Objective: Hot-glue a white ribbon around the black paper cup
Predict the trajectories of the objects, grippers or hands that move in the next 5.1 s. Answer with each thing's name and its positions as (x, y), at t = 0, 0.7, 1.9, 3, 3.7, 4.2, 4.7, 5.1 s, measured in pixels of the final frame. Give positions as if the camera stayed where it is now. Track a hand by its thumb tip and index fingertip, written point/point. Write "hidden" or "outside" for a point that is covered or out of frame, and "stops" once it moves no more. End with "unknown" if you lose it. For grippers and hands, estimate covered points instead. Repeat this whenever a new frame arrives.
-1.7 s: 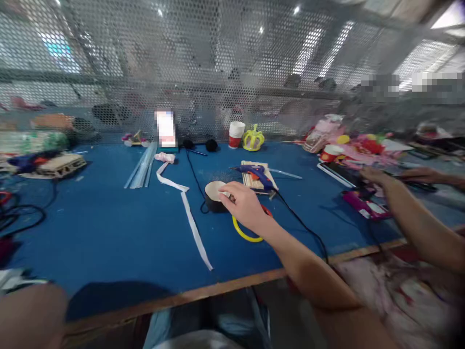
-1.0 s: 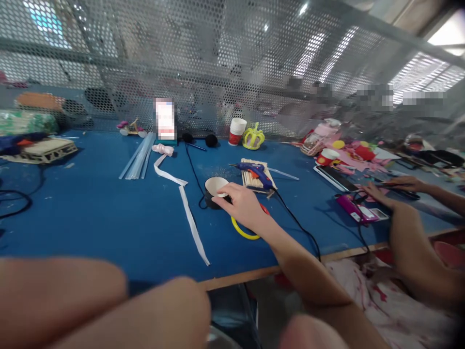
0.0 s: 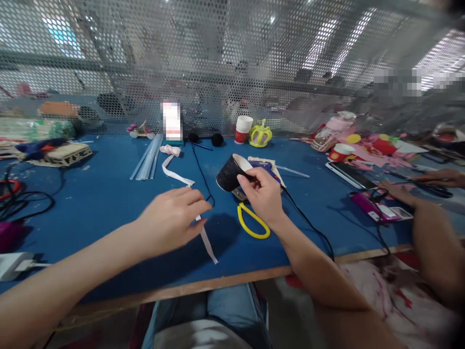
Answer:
black paper cup: (232, 174) (217, 186) (196, 194) (196, 200) stops
blue hot glue gun: (266, 168) (266, 168) (251, 164) (235, 183) (233, 195) stops
right hand: (241, 178)/(243, 179) (225, 191)/(227, 191) (251, 182)/(251, 178) (232, 199)/(228, 198) (231, 202)/(228, 202) (231, 205)/(226, 203) (233, 204)/(228, 205) (231, 204)/(230, 203)

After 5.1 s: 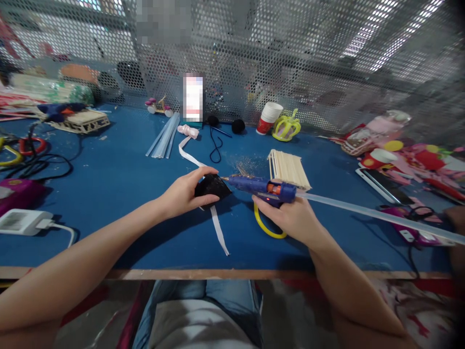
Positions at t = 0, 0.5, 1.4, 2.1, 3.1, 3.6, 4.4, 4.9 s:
blue hot glue gun: (264, 189) (269, 187) (270, 188) (269, 187) (272, 183) (272, 184) (270, 184) (267, 186)
left hand: (217, 198)/(218, 174) (215, 202)/(220, 177) (211, 202)/(219, 177) (213, 213)/(222, 177) (212, 207)/(221, 171) (211, 205)/(221, 169) (212, 205)/(222, 168) (212, 200)/(218, 164)
right hand: (256, 197)/(253, 196) (258, 198)/(256, 199) (260, 203)/(260, 205) (259, 200)/(265, 209) (261, 197)/(262, 200) (260, 199)/(269, 209) (259, 198)/(269, 208) (257, 200)/(264, 207)

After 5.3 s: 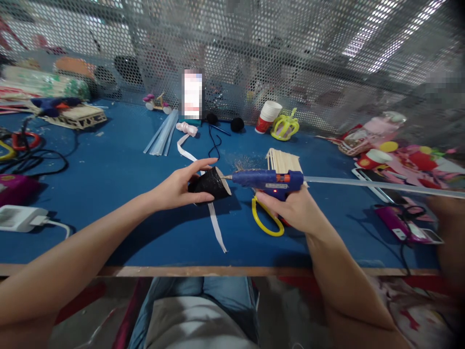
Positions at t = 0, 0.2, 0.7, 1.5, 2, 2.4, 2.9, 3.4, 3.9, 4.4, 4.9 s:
black paper cup: (211, 184) (211, 184) (211, 184) (212, 186) (212, 190) (212, 189) (209, 185) (213, 177) (203, 166) (207, 168) (220, 182)
blue hot glue gun: (270, 181) (269, 182) (270, 182) (266, 182) (267, 181) (267, 184) (270, 184) (296, 153) (284, 157) (293, 164) (293, 164)
white ribbon strip: (214, 222) (214, 222) (214, 222) (214, 222) (214, 222) (214, 222) (214, 222) (214, 222) (214, 222) (204, 203) (192, 233)
left hand: (211, 198)/(218, 161) (211, 198)/(218, 161) (211, 198)/(218, 161) (212, 199)/(219, 161) (211, 204)/(221, 164) (212, 201)/(219, 161) (207, 187)/(213, 158) (208, 188)/(211, 164) (203, 178)/(201, 151) (209, 183)/(203, 154) (222, 199)/(219, 165)
right hand: (257, 195)/(264, 204) (256, 196)/(267, 207) (256, 196)/(263, 204) (255, 198)/(271, 213) (256, 197)/(262, 204) (257, 201)/(274, 215) (261, 201)/(275, 213) (288, 158)/(294, 169) (277, 164)/(284, 165) (209, 216)/(211, 218) (210, 234)/(204, 236)

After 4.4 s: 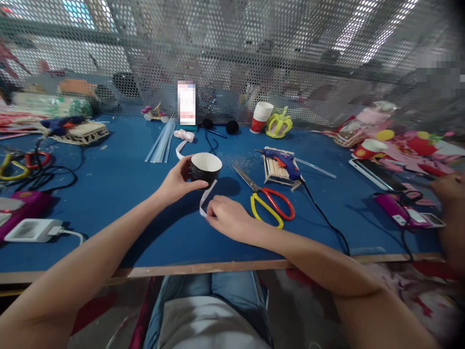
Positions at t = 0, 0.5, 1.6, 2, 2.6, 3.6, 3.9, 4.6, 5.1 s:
black paper cup: (205, 171) (217, 183) (218, 183) (218, 183) (219, 184) (221, 207) stops
white ribbon strip: (203, 204) (192, 229) (214, 217) (214, 198) (217, 196) (219, 209) (217, 209) (217, 202) (216, 198)
left hand: (207, 185)/(200, 159) (221, 199)/(216, 167) (210, 218)/(202, 222) (203, 205)/(201, 205) (205, 195)/(204, 197) (208, 207)/(205, 206) (206, 207)/(204, 206) (206, 201)/(200, 201) (207, 200)/(200, 201)
right hand: (210, 216)/(212, 218) (211, 231)/(205, 234) (223, 215)/(222, 215) (231, 204)/(232, 208) (235, 196)/(230, 191) (234, 199)/(228, 195) (233, 204)/(227, 197) (235, 204)/(224, 198) (227, 206)/(221, 196)

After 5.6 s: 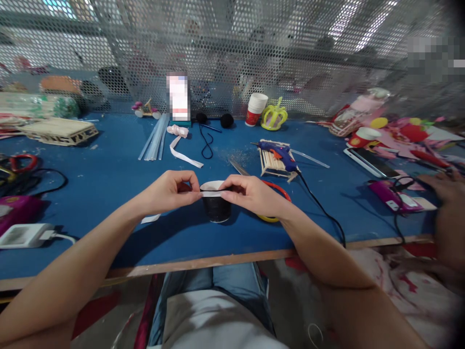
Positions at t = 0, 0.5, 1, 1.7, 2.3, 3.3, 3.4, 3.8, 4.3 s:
left hand: (203, 196)/(196, 197) (203, 194)/(196, 196) (203, 195)/(196, 196) (209, 199)/(210, 185) (217, 196)/(209, 199) stops

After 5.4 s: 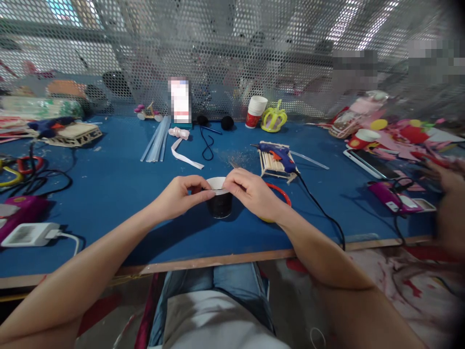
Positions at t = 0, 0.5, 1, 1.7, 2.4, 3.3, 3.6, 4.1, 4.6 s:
black paper cup: (219, 199) (219, 202) (218, 205) (219, 210) (220, 210) (220, 192) (220, 193) (219, 178) (214, 169)
blue hot glue gun: (278, 155) (278, 155) (278, 155) (278, 155) (278, 155) (275, 151) (276, 151) (270, 151) (258, 169)
white ribbon strip: (218, 192) (216, 190) (212, 195) (210, 195) (209, 193) (211, 186) (213, 186) (208, 179) (206, 177)
left hand: (215, 194)/(211, 196) (212, 191)/(214, 185) (210, 193)/(206, 198) (208, 194)/(205, 199) (206, 195)/(205, 197) (213, 187)/(208, 190) (212, 190)/(208, 193) (208, 184)/(207, 183) (203, 183)/(204, 179)
right hand: (225, 185)/(225, 191) (222, 191)/(227, 196) (225, 185)/(225, 197) (228, 183)/(224, 197) (225, 191)/(229, 197) (281, 157)/(284, 158) (281, 159)/(285, 156) (259, 166)/(264, 173) (247, 183)/(247, 181)

